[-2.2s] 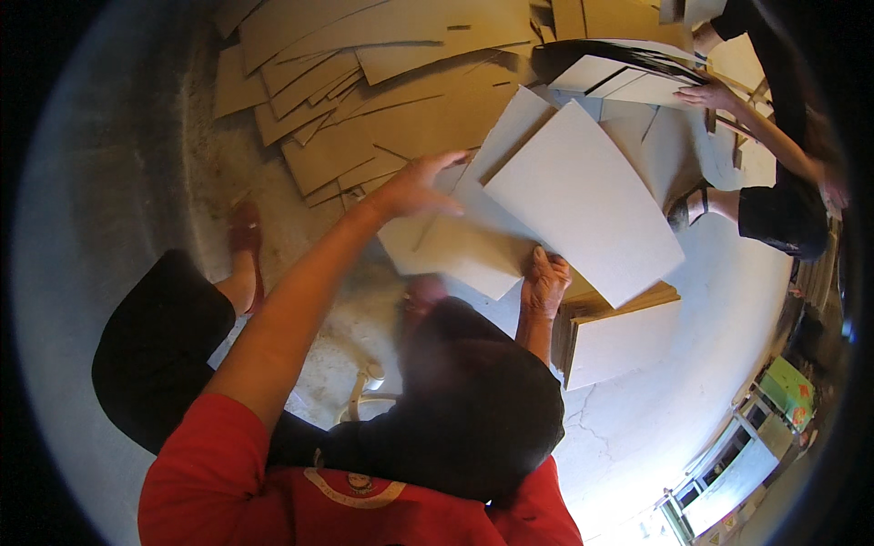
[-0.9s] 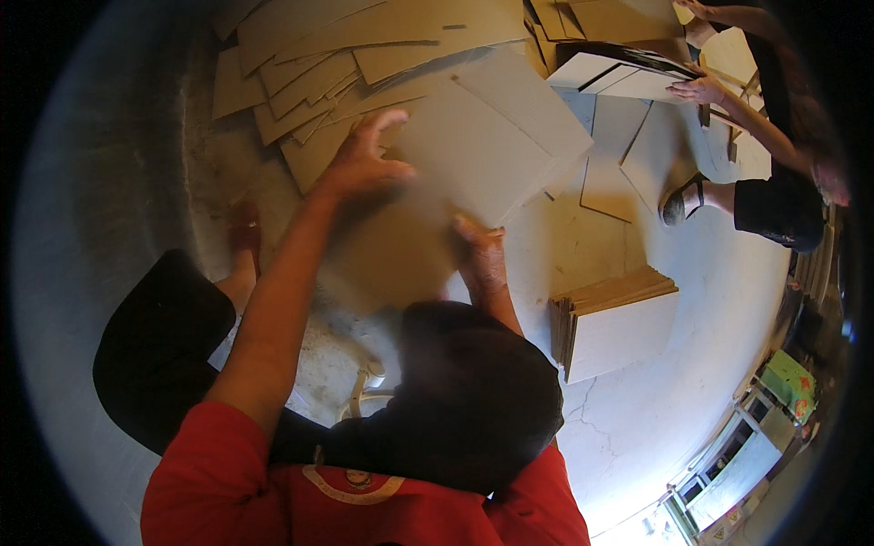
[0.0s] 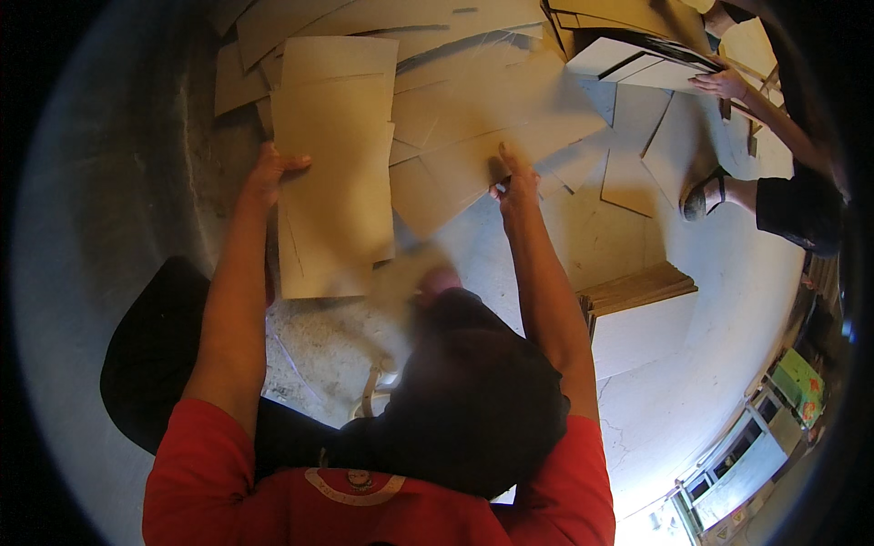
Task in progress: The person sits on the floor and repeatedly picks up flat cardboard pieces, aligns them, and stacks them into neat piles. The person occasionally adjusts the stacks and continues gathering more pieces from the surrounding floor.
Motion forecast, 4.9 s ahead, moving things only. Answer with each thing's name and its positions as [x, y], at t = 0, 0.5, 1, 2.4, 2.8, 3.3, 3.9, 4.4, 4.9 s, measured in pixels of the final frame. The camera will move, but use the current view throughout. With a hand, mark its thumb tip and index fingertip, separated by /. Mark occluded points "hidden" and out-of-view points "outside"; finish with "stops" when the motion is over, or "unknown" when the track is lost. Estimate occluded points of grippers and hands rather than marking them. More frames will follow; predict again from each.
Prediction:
small bundle of cardboard sheets: [336, 171] [307, 145] [346, 131] [601, 194] [569, 152] [502, 119] [467, 199] [434, 203] [434, 213]
left hand: [309, 155]/[304, 140] [274, 150]/[272, 128] [291, 137]/[293, 110] [538, 164]/[481, 24] [500, 188]/[477, 93] [363, 183]/[380, 128] [391, 200]/[420, 166] [388, 204]/[420, 156] [406, 214]/[429, 188]
right hand: [504, 145]/[508, 148] [491, 103]/[499, 100] [536, 260]/[548, 247] [609, 301]/[630, 273] [568, 235]/[572, 201] [448, 220]/[449, 198] [684, 218]/[685, 205] [592, 194]/[559, 180] [571, 206]/[565, 181]

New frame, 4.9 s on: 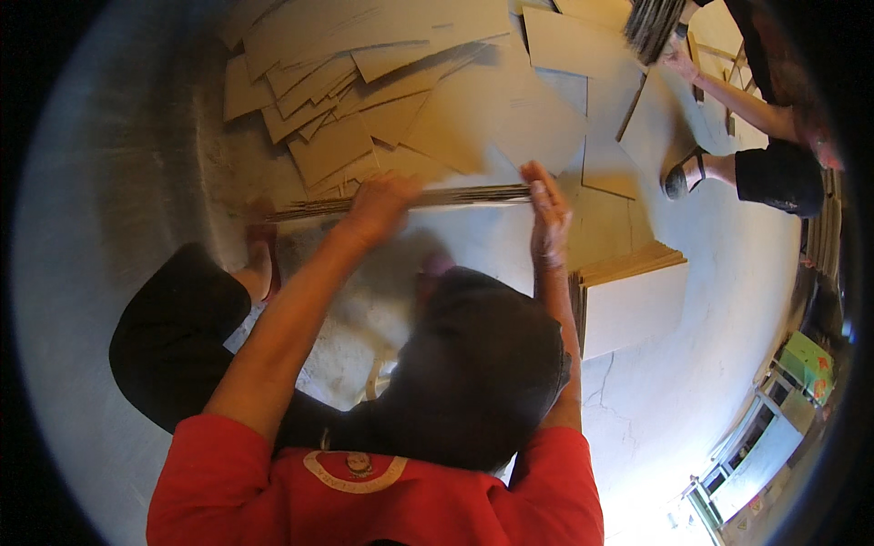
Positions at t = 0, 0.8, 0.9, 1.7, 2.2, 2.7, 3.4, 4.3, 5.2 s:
small bundle of cardboard sheets: [423, 199] [432, 187] [465, 169] [574, 236] [550, 227] [530, 225] [388, 229] [583, 159] [654, 320]
left hand: [399, 204]/[418, 179] [403, 187]/[413, 166] [426, 187]/[435, 160] [508, 206]/[521, 156] [490, 201]/[498, 163] [491, 206]/[498, 166] [378, 229]/[382, 219] [508, 170]/[519, 126] [418, 232]/[421, 212]
right hand: [544, 181]/[538, 163] [512, 218]/[573, 192] [543, 239]/[594, 213] [572, 240]/[603, 204] [569, 245]/[612, 198] [542, 245]/[583, 181] [545, 265]/[567, 246] [528, 239]/[561, 198] [638, 328]/[636, 325]

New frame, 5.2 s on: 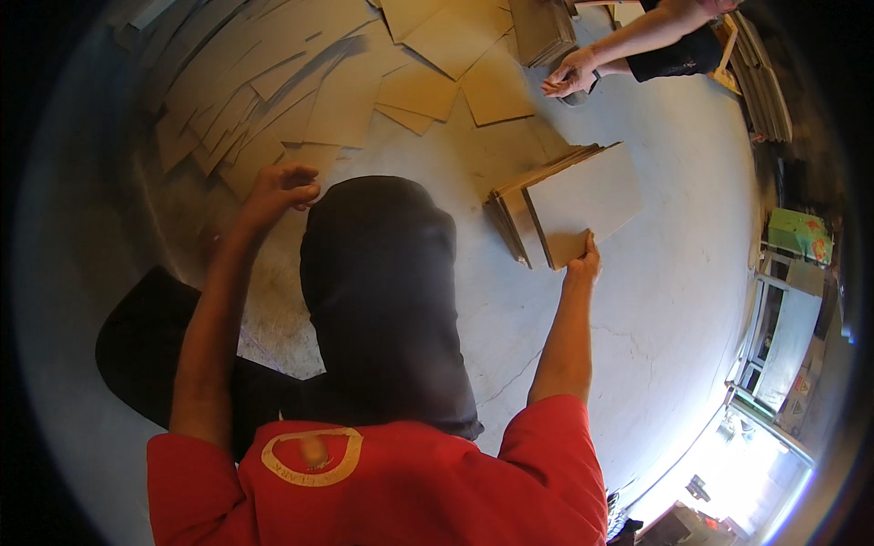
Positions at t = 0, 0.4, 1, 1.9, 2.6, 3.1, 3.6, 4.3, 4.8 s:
left hand: [317, 187]/[319, 174] [312, 198]/[315, 185] [308, 193]/[308, 183] [138, 271]/[138, 230] [131, 219]/[129, 194] [209, 142]/[208, 120] [202, 120]/[183, 107] [215, 81]/[200, 65] [233, 77]/[219, 60]
right hand: [588, 232]/[588, 233] [577, 230]/[578, 231] [579, 238]/[578, 243] [467, 313]/[467, 321] [433, 295]/[434, 302] [404, 150]/[400, 158] [351, 82]/[353, 92] [315, 60]/[318, 62] [289, 60]/[291, 62]

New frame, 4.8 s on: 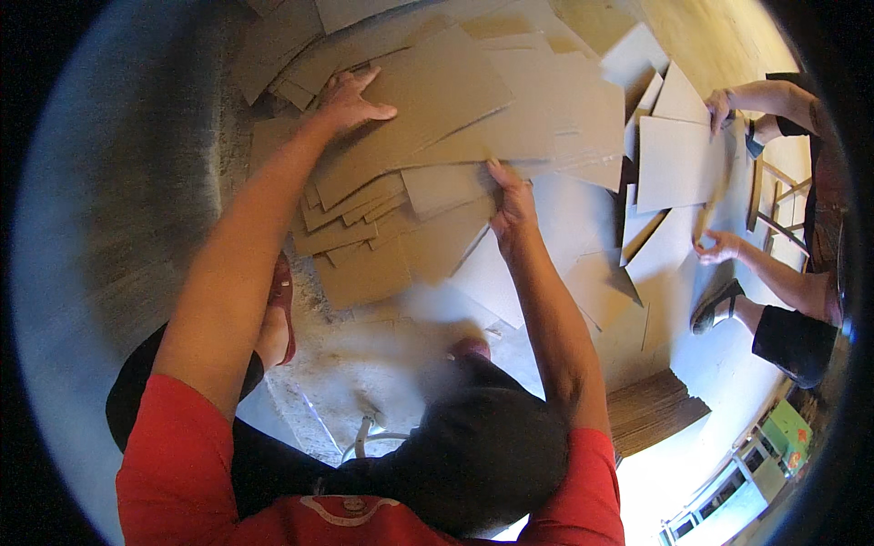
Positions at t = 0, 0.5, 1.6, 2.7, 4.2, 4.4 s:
large bundle of cardboard sheets: [437, 150] [466, 271] [443, 226] [494, 357] [368, 269] [359, 292]
left hand: [393, 119]/[377, 69] [467, 270]/[453, 196] [426, 195]/[419, 131] [454, 354]/[448, 230] [358, 291]/[360, 237] [366, 292]/[372, 245]
right hand: [492, 164]/[488, 157] [546, 324]/[543, 304] [539, 177]/[533, 136] unknown

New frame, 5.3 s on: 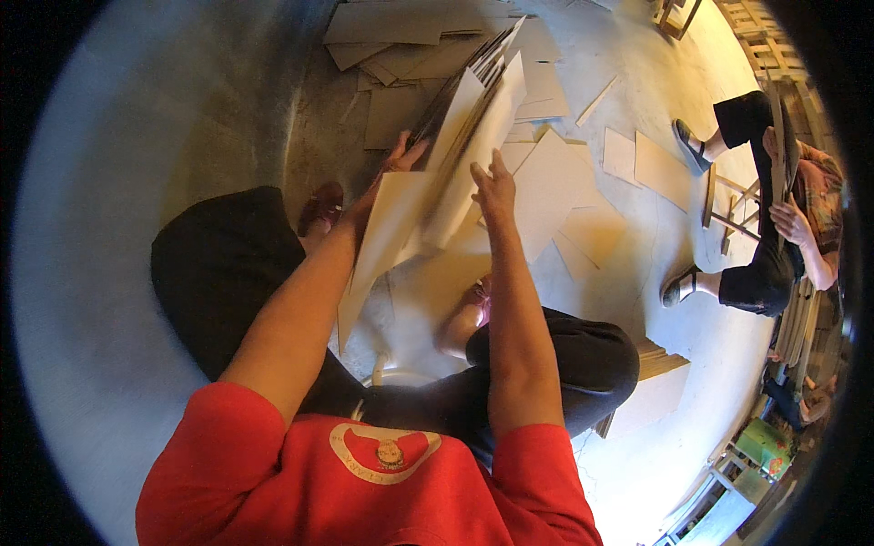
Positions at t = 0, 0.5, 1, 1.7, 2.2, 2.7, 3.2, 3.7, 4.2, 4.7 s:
large bundle of cardboard sheets: [444, 157] [457, 134] [451, 146] [463, 158] [442, 156] [451, 153] [446, 147] [458, 157] [440, 151] [436, 133]
left hand: [424, 171]/[425, 137] [436, 171]/[431, 132] [433, 171]/[426, 128] [409, 169]/[404, 136] [415, 159]/[403, 129] [387, 132]/[403, 133] [412, 114]/[414, 132] [457, 143]/[441, 117] [453, 180]/[430, 137] [418, 159]/[401, 127]
right hand: [476, 161]/[500, 145] [481, 141]/[476, 110] [386, 283]/[400, 209] [495, 99]/[497, 74] [466, 201]/[449, 180] [386, 258]/[369, 251] [550, 156]/[546, 153] [486, 166]/[515, 147] [461, 171]/[458, 164] [482, 171]/[472, 164]

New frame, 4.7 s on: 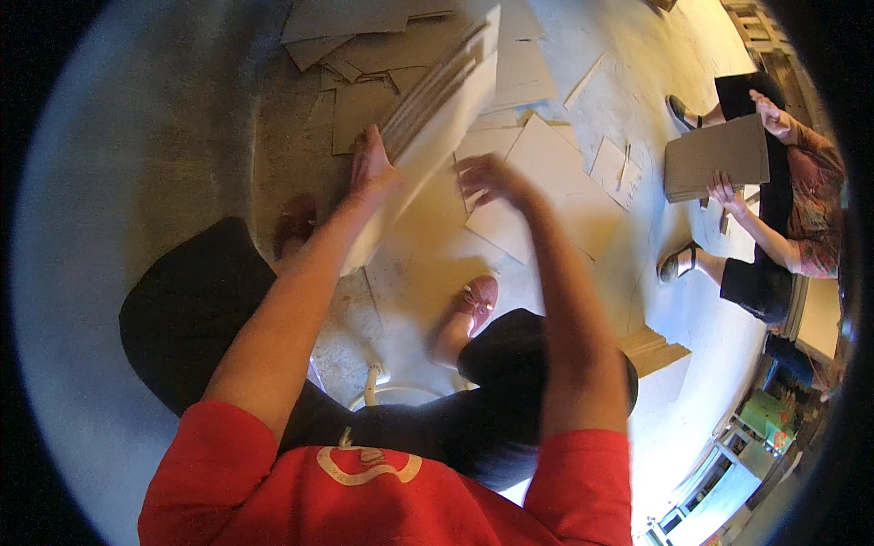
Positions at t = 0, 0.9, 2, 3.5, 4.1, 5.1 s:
large bundle of cardboard sheets: [417, 136] [432, 132] [435, 137] [421, 120] [423, 129] [429, 135]
flat cardboard sheet: [533, 171] [530, 177] [439, 178] [456, 161] [457, 160] [458, 167]
flat cardboard sheet: [594, 225] [594, 225] [594, 225] [594, 225] [532, 221] [563, 206]
left hand: [399, 167]/[378, 132] [396, 173]/[381, 129] [421, 185]/[393, 117] [397, 185]/[388, 116] [398, 185]/[389, 115] [407, 182]/[388, 117]
right hand: [469, 176]/[458, 168] [548, 213]/[552, 217] [449, 158]/[446, 156] [578, 202]/[601, 201] [542, 212]/[557, 221] [581, 201]/[579, 206]

